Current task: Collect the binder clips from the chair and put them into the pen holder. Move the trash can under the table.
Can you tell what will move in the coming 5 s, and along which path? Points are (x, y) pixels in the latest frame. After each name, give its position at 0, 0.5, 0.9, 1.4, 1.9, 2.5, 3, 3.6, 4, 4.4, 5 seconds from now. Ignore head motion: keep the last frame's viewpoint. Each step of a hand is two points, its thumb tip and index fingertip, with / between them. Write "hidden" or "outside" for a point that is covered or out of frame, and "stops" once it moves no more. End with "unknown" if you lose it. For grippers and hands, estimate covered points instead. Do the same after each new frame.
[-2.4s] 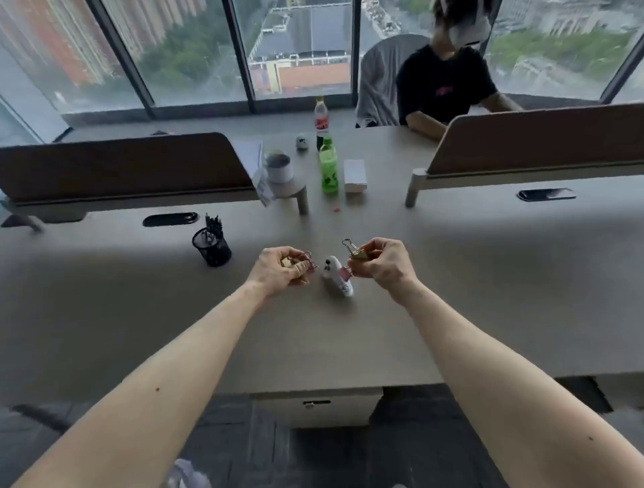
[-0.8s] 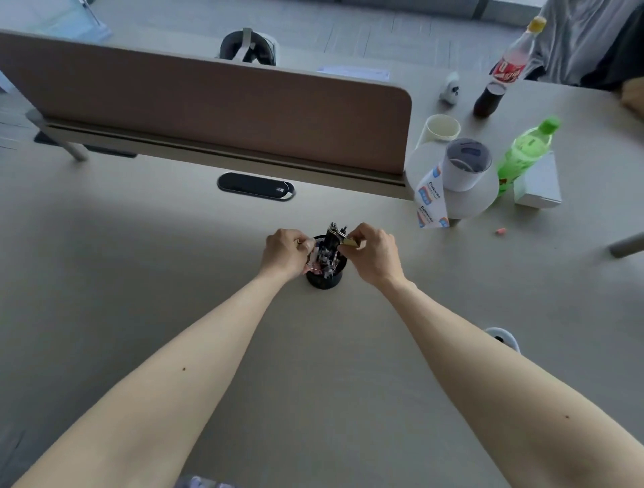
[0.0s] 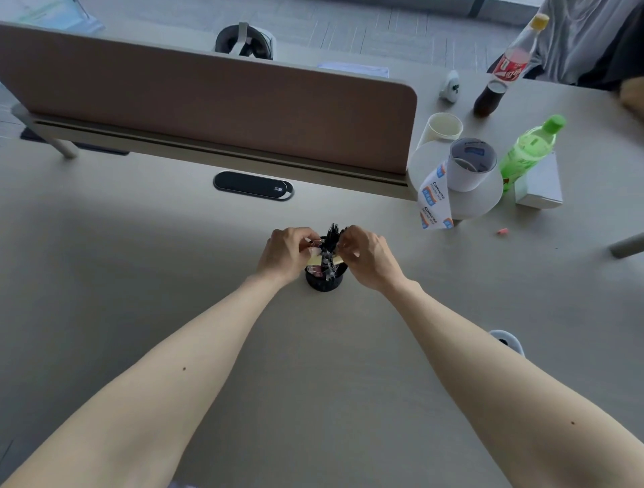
bunch of yellow and pink binder clips: (338, 258) (338, 261) (337, 262) (336, 271) hidden hidden hidden hidden hidden hidden hidden
left hand: (317, 251)/(318, 244) (315, 257)/(310, 254) (318, 250)/(313, 255) (303, 257)/(301, 258) (219, 395)/(219, 404) outside unknown
right hand: (344, 250)/(341, 248) (341, 256)/(340, 253) (346, 257)/(329, 246) (347, 259)/(340, 255) (277, 349)/(319, 361) outside unknown

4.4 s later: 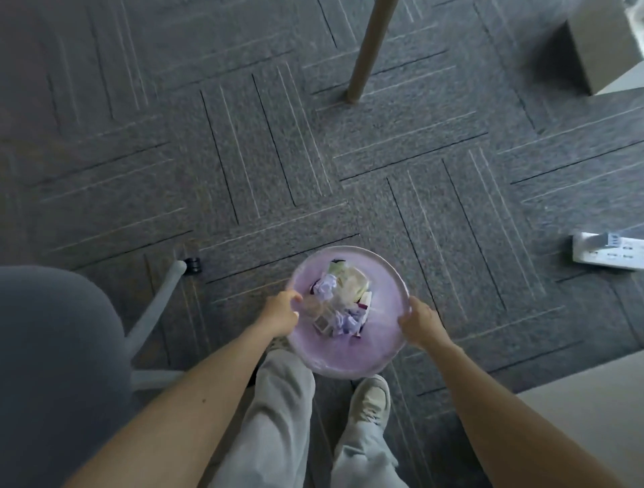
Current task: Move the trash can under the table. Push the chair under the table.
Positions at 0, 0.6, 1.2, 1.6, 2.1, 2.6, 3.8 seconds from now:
purple trash can: (348, 312) (281, 180) (264, 141) (257, 138) stops
left hand: (292, 313)/(301, 302) (216, 171)/(226, 165) (211, 140)/(213, 125) outside unknown
right hand: (409, 318)/(406, 311) (329, 177)/(323, 179) (303, 132)/(308, 129) outside unknown

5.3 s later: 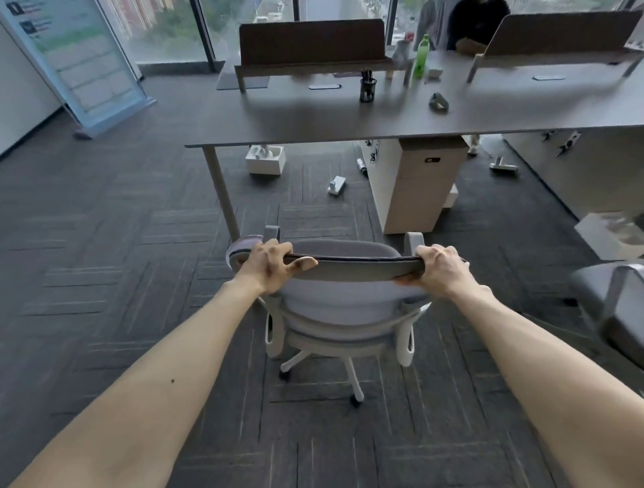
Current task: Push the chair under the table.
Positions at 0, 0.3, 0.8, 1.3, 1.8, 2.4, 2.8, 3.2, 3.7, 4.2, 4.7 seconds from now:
gray office chair: (340, 302) (344, 271) (347, 227) (335, 192) (328, 181) (351, 184) stops
gray office chair: (612, 302) (612, 302) (612, 302) (612, 302) (612, 302) (612, 302) (612, 302) (612, 302) (612, 302) outside outside
left hand: (312, 257)/(283, 265) (324, 207)/(300, 215) (338, 144)/(316, 159) (324, 100)/(306, 116) (313, 81)/(296, 100) (363, 80)/(355, 81) (581, 123)/(569, 124) outside outside outside outside
right hand: (394, 279)/(419, 267) (394, 225)/(413, 213) (393, 161)/(405, 152) (369, 120)/(380, 114) (356, 104)/(368, 97) (398, 88)/(402, 82) outside outside outside outside outside

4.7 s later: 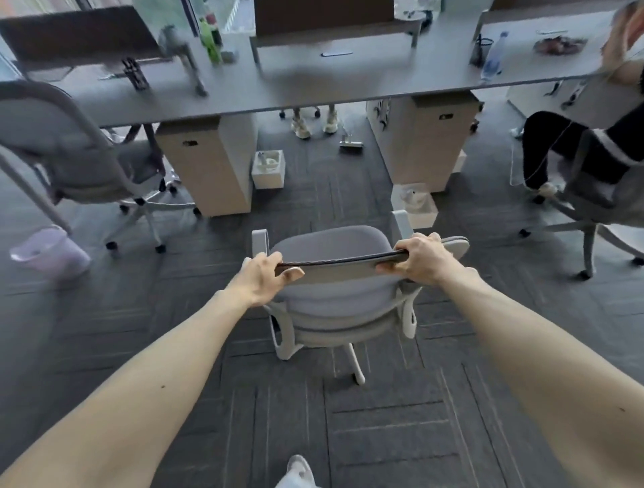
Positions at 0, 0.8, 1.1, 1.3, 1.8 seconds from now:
gray office chair: (340, 294) (329, 215) (332, 188) (334, 169) (332, 141)
left hand: (302, 267)/(275, 276) (285, 156)/(269, 161) (294, 121)/(280, 128) (302, 99)/(288, 109) (307, 67)/(294, 75)
right hand: (375, 267)/(391, 259) (356, 158)/(372, 158) (358, 120)/(370, 120) (359, 101)/(371, 102) (354, 68)/(363, 68)

